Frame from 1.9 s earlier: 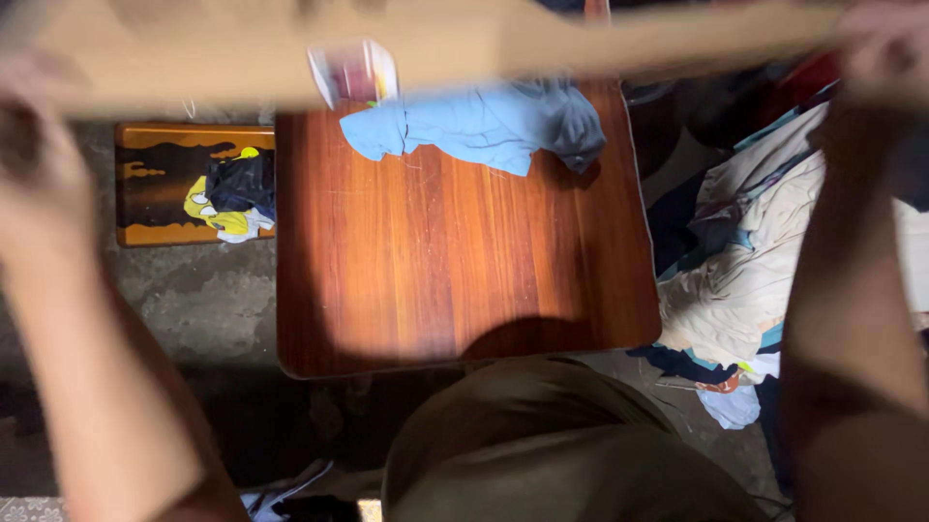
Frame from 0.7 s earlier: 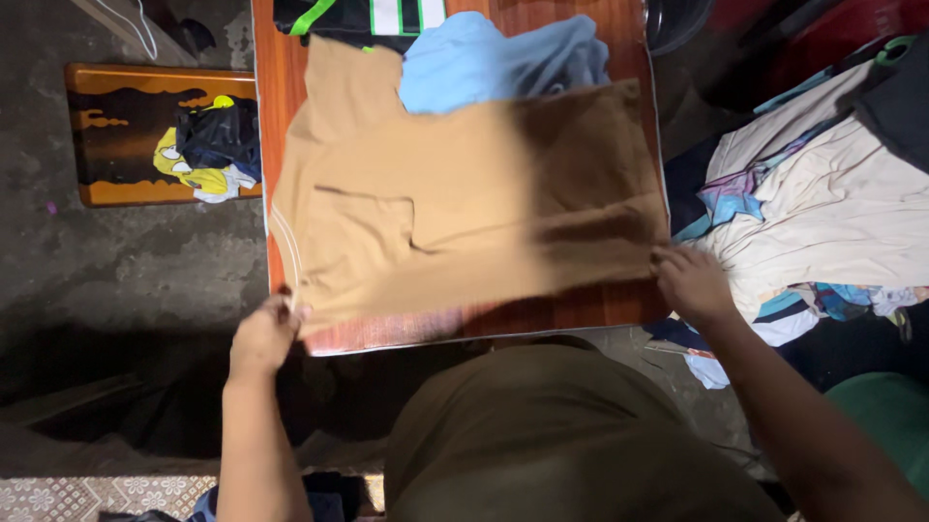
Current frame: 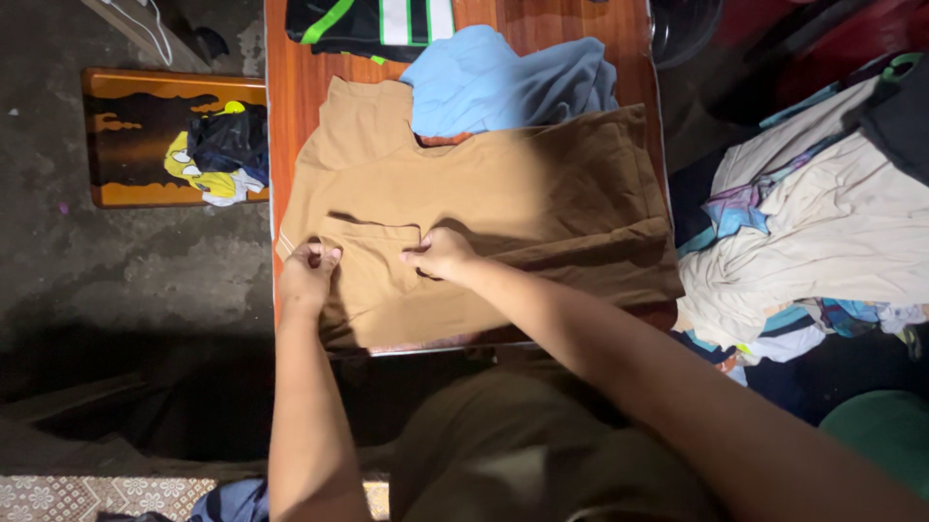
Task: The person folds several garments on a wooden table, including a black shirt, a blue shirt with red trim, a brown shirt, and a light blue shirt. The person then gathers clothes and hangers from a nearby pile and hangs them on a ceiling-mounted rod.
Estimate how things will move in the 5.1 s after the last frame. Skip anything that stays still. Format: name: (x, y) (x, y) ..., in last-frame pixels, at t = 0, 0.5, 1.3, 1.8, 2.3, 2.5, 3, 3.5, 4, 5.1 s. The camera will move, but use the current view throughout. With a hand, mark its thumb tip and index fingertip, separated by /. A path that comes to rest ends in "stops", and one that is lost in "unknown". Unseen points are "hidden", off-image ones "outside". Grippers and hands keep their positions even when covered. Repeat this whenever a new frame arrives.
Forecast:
brown t-shirt: (472, 225) (474, 231) (482, 240) (471, 272) (471, 267) (472, 269) (472, 267) (474, 265) (394, 261) (452, 252)
left hand: (338, 251)/(325, 255) (312, 220)/(287, 205) (327, 113)/(313, 119) (325, 316)/(329, 297) (378, 295)/(371, 286) (393, 322)/(396, 316) (427, 259)/(426, 227) (507, 263)/(503, 222) (262, 250)/(316, 215) (475, 249)/(458, 215)
right hand: (405, 259)/(422, 261) (498, 171)/(495, 164) (618, 133)/(610, 125) (643, 240)/(631, 237) (642, 231)/(678, 224) (639, 236)/(674, 225) (631, 233)/(676, 229) (633, 225)/(633, 209) (395, 300)/(385, 257) (516, 253)/(512, 216)

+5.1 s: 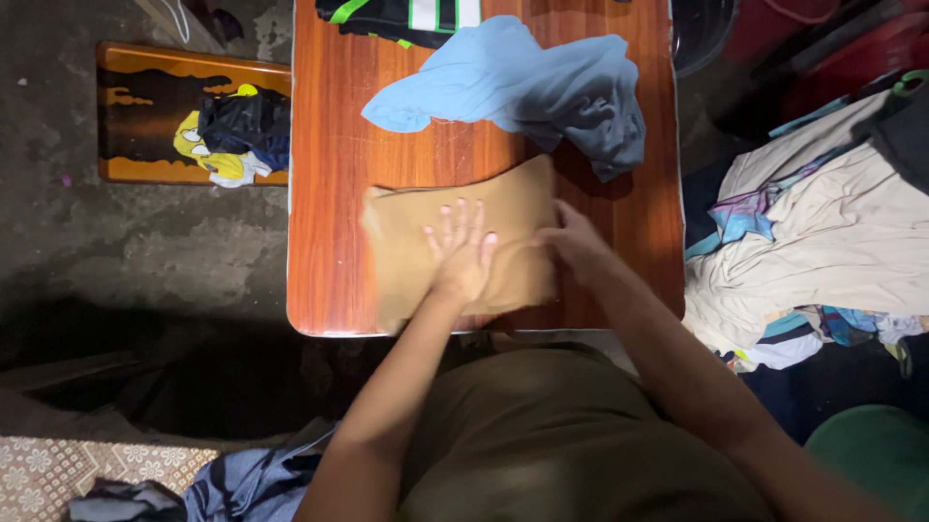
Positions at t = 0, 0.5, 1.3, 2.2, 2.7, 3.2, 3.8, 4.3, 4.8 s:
brown t-shirt: (462, 244) (466, 257) (471, 222) outside outside stops
light blue t-shirt: (515, 87) (515, 87) (515, 87) (515, 87) (534, 89) (536, 142) (524, 170) stops
left hand: (491, 236)/(475, 202) (440, 228)/(455, 230) (468, 179)/(463, 172) outside (521, 58)/(503, 24) (475, 185)/(444, 144) (510, 195)/(505, 175) (499, 191)/(496, 184) (498, 192)/(495, 186)
right hand: (533, 240)/(530, 205) (450, 273)/(461, 217) (509, 190)/(489, 174) outside (582, 82)/(604, 40) (633, 156)/(637, 149) (638, 194)/(641, 177) (645, 195)/(647, 180) (645, 184)/(652, 174)

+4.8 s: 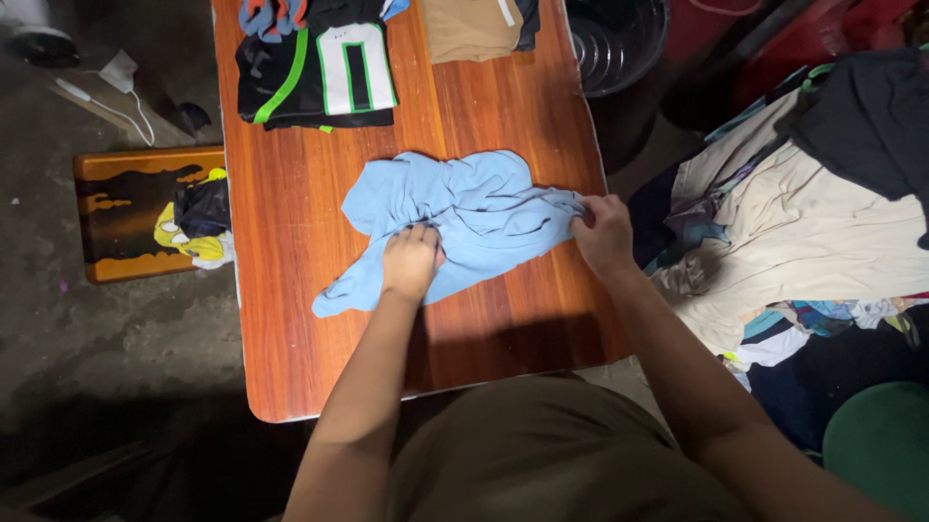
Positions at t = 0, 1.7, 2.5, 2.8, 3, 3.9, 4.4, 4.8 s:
light blue t-shirt: (453, 225) (436, 151) (390, 243) (395, 236) (394, 235) (393, 219) (394, 215) (403, 212)
left hand: (436, 248)/(432, 243) (266, 232)/(284, 233) (369, 387)/(352, 348) (366, 389)/(361, 366) (359, 390)/(354, 374) (254, 281)/(255, 275) (296, 321)/(277, 320) (257, 312)/(255, 318)
right hand: (575, 218)/(579, 207) outside (538, 281)/(543, 264) (562, 318)/(560, 304) (568, 305)/(566, 296) (593, 205)/(585, 194) (550, 227)/(568, 215) (589, 230)/(593, 222)

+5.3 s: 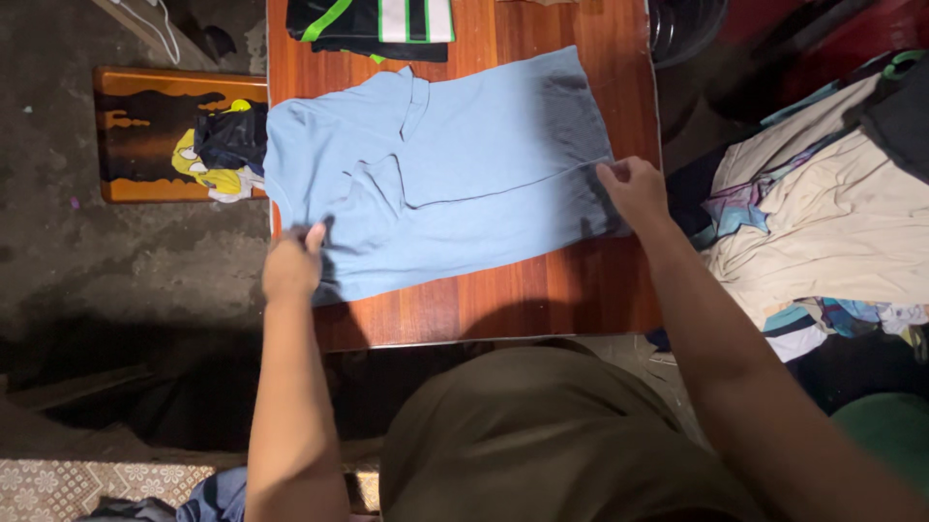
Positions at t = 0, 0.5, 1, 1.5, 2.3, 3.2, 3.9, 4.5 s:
light blue t-shirt: (440, 174) (440, 176) (441, 177) (444, 156) (451, 81) (354, 66) (329, 248) (331, 263)
left hand: (321, 228)/(307, 233) (316, 193)/(309, 196) (324, 288)/(297, 275) (258, 214)/(258, 213) (100, 0)/(134, 12) outside (135, 241)/(111, 161) (110, 314)/(69, 256)
right hand: (597, 171)/(615, 171) (600, 150)/(599, 152) (596, 198)/(621, 176) (631, 147)/(630, 143) outside (586, 58)/(585, 60) (451, 135)/(458, 114) (442, 115)/(445, 113)

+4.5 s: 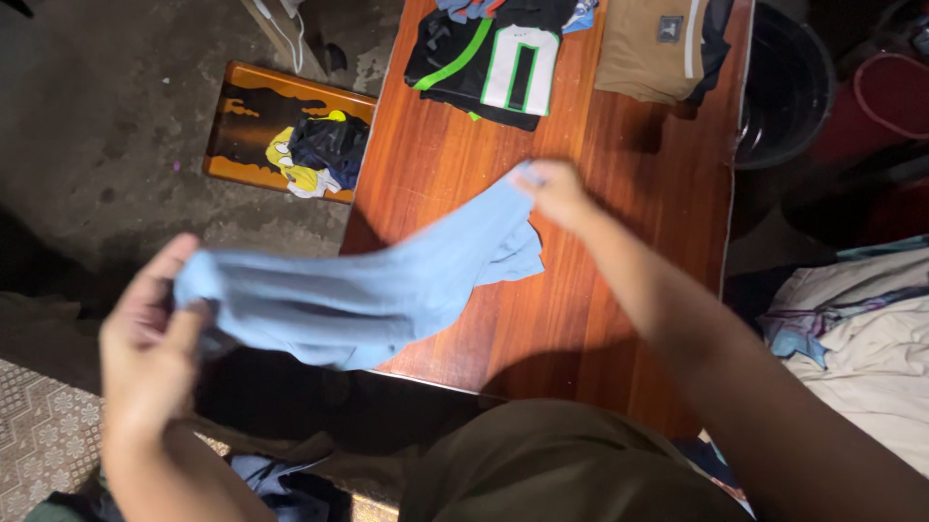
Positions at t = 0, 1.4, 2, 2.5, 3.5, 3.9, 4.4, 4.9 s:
light blue t-shirt: (385, 290) (532, 164) (564, 22) (544, 171) (543, 230) (531, 264) stops
left hand: (204, 298)/(189, 243) (266, 120)/(273, 106) outside (339, 208)/(348, 199) (398, 291)/(379, 282) (377, 324)/(358, 311) (481, 277)/(472, 263) (443, 239)/(426, 213)
right hand: (518, 179)/(521, 176) outside outside (741, 280)/(733, 283) (609, 298)/(617, 280) (591, 323)/(596, 306) (502, 272)/(507, 260) (476, 255)/(486, 231)

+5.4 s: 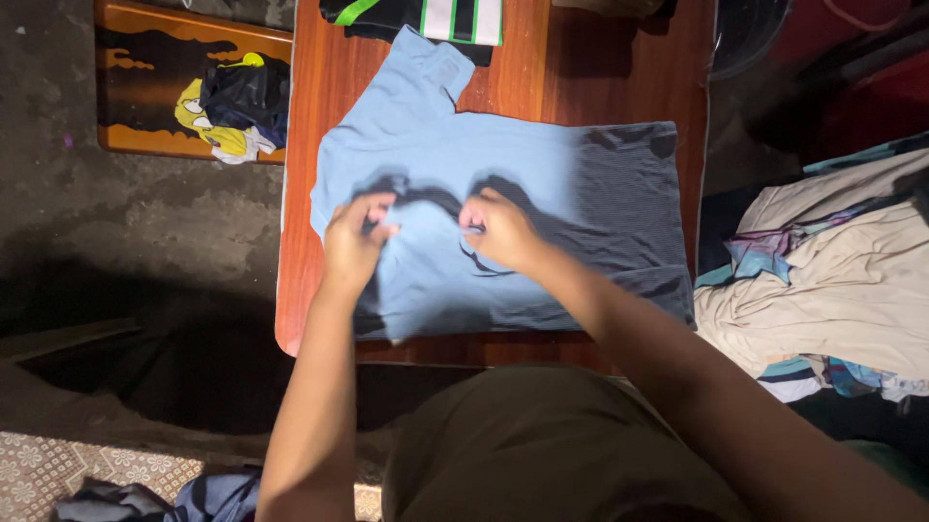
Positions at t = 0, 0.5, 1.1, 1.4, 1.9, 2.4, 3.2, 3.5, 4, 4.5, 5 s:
light blue t-shirt: (496, 225) (500, 227) (498, 226) (497, 225) (505, 270) (501, 271) (503, 276) (502, 273) (496, 262) (497, 271) (420, 288)
left hand: (393, 233)/(386, 203) (370, 285)/(371, 273) (360, 122)/(343, 122) (320, 139)/(314, 142) (349, 292)/(340, 289) (383, 280)/(367, 278) (375, 296)/(361, 296) (408, 278)/(393, 251) (463, 285)/(445, 238) (465, 285)/(437, 233) (314, 268)/(363, 263)
right hand: (464, 236)/(468, 225) (531, 232)/(521, 222) (624, 151)/(624, 131) (662, 159)/(667, 157) (679, 259)/(663, 259) (648, 249)/(645, 248) (466, 298)/(465, 281) (539, 256)/(544, 242) (654, 259)/(690, 263) (646, 255)/(646, 245) (359, 301)/(363, 246)

